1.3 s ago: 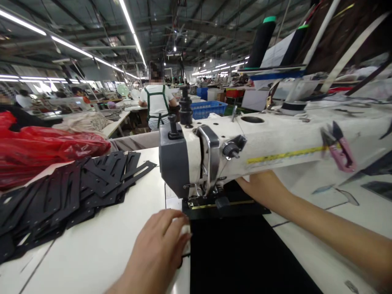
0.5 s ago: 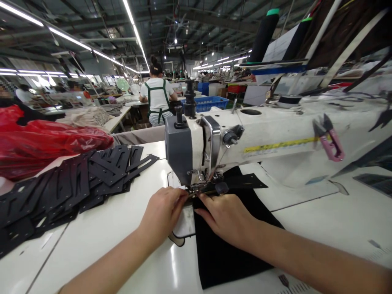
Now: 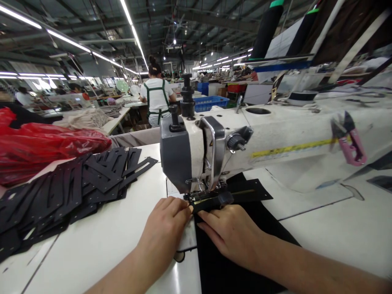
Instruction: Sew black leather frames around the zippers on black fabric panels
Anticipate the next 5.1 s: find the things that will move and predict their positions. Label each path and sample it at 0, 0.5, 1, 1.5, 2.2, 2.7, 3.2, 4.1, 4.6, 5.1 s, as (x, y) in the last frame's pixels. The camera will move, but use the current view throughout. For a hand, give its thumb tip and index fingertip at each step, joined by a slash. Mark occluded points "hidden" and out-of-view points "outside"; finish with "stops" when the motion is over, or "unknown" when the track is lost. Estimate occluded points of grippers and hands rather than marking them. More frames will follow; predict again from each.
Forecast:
black fabric zipper panel with leather frame: (238, 233) (236, 228) (235, 230) (236, 228) (235, 226) (220, 235) (210, 248) (228, 261) (233, 267) (236, 260)
left hand: (189, 214)/(194, 214) (184, 221)/(195, 209) (188, 216)/(196, 210) (186, 210)/(193, 209) (186, 207)/(191, 209) (183, 239)/(189, 219) (192, 274)/(204, 248) (200, 229)/(203, 218) (198, 223)/(204, 225) (197, 253)/(214, 241)
right hand: (204, 223)/(199, 222) (205, 213)/(196, 207) (204, 213)/(196, 206) (203, 209)/(197, 207) (203, 204)/(197, 209) (231, 247)/(227, 212) unknown

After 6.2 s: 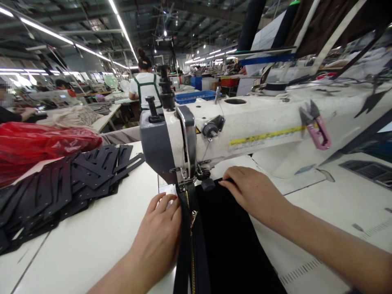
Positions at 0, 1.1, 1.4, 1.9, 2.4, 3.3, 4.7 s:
black fabric zipper panel with leather frame: (225, 243) (229, 237) (230, 232) (228, 232) (225, 232) (223, 225) (213, 212)
left hand: (181, 224)/(189, 215) (182, 221)/(190, 204) (181, 220)/(190, 204) (181, 216)/(189, 205) (183, 227)/(192, 220) (184, 255)/(197, 236) (189, 225)/(192, 218)
right hand: (224, 180)/(226, 181) (198, 207)/(187, 197) (198, 207)/(188, 197) (197, 209)/(187, 202) (202, 213)/(189, 198) outside/(198, 268) (196, 209)/(187, 193)

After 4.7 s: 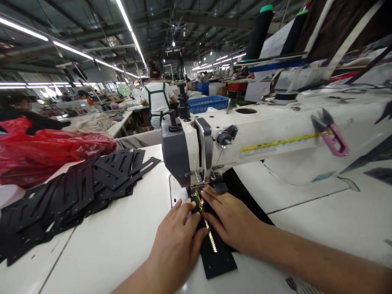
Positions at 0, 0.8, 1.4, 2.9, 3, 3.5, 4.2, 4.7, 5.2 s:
black fabric zipper panel with leather frame: (227, 216) (226, 210) (224, 207) (227, 204) (226, 200) (226, 190) (221, 192) (226, 185) (225, 184)
left hand: (203, 227)/(206, 221) (198, 215)/(204, 212) (200, 215)/(203, 211) (192, 233)/(204, 224) (191, 228)/(203, 220) (190, 208)/(203, 202) (190, 215)/(200, 210) (193, 203)/(199, 202) (193, 202)/(196, 203)
right hand: (209, 212)/(200, 196) (202, 195)/(206, 193) (205, 193)/(207, 192) (215, 238)/(202, 232) (214, 233)/(202, 227) (208, 211)/(197, 210) (208, 211)/(198, 204) (209, 195)/(199, 201) (206, 194)/(198, 201)

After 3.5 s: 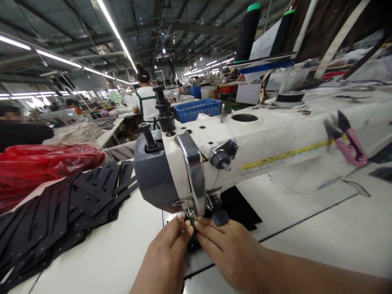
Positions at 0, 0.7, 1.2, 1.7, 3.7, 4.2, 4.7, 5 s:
black fabric zipper panel with leather frame: (227, 212) (220, 215) (226, 204) (224, 203) (240, 237) (252, 230) (254, 265) (246, 256)
left hand: (185, 241)/(199, 230) (185, 250)/(197, 240) (188, 231)/(195, 228) (188, 229)/(192, 229) outside/(275, 285) (276, 272)/(281, 258) (190, 248)/(191, 228) (186, 237)/(193, 229)
right hand: (206, 247)/(193, 240) (206, 244)/(195, 231) (207, 218)/(195, 225) (203, 218)/(194, 227) unknown

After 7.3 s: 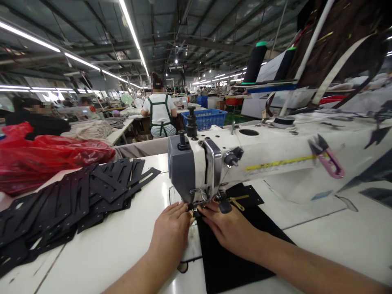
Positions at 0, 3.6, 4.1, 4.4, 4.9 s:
black fabric panel with gold zipper: hidden hidden hidden outside (289, 289)
right hand: (208, 217)/(197, 215) outside unknown

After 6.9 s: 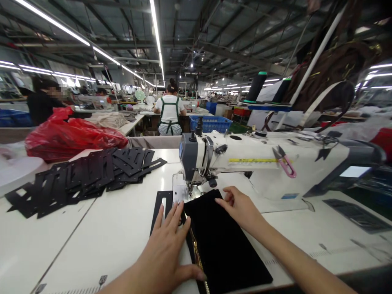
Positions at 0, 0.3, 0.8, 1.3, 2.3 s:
black slotted leather frame: (159, 216) (159, 216) (159, 216) (160, 247) (179, 249)
left hand: (204, 281)/(193, 218) (208, 282)/(194, 210) (209, 275)/(195, 205) outside/(163, 237) (171, 226)/(181, 209)
right hand: (216, 200)/(219, 194) (223, 197)/(225, 198) (207, 217)/(199, 201) (197, 252)/(192, 209) (203, 231)/(191, 210)

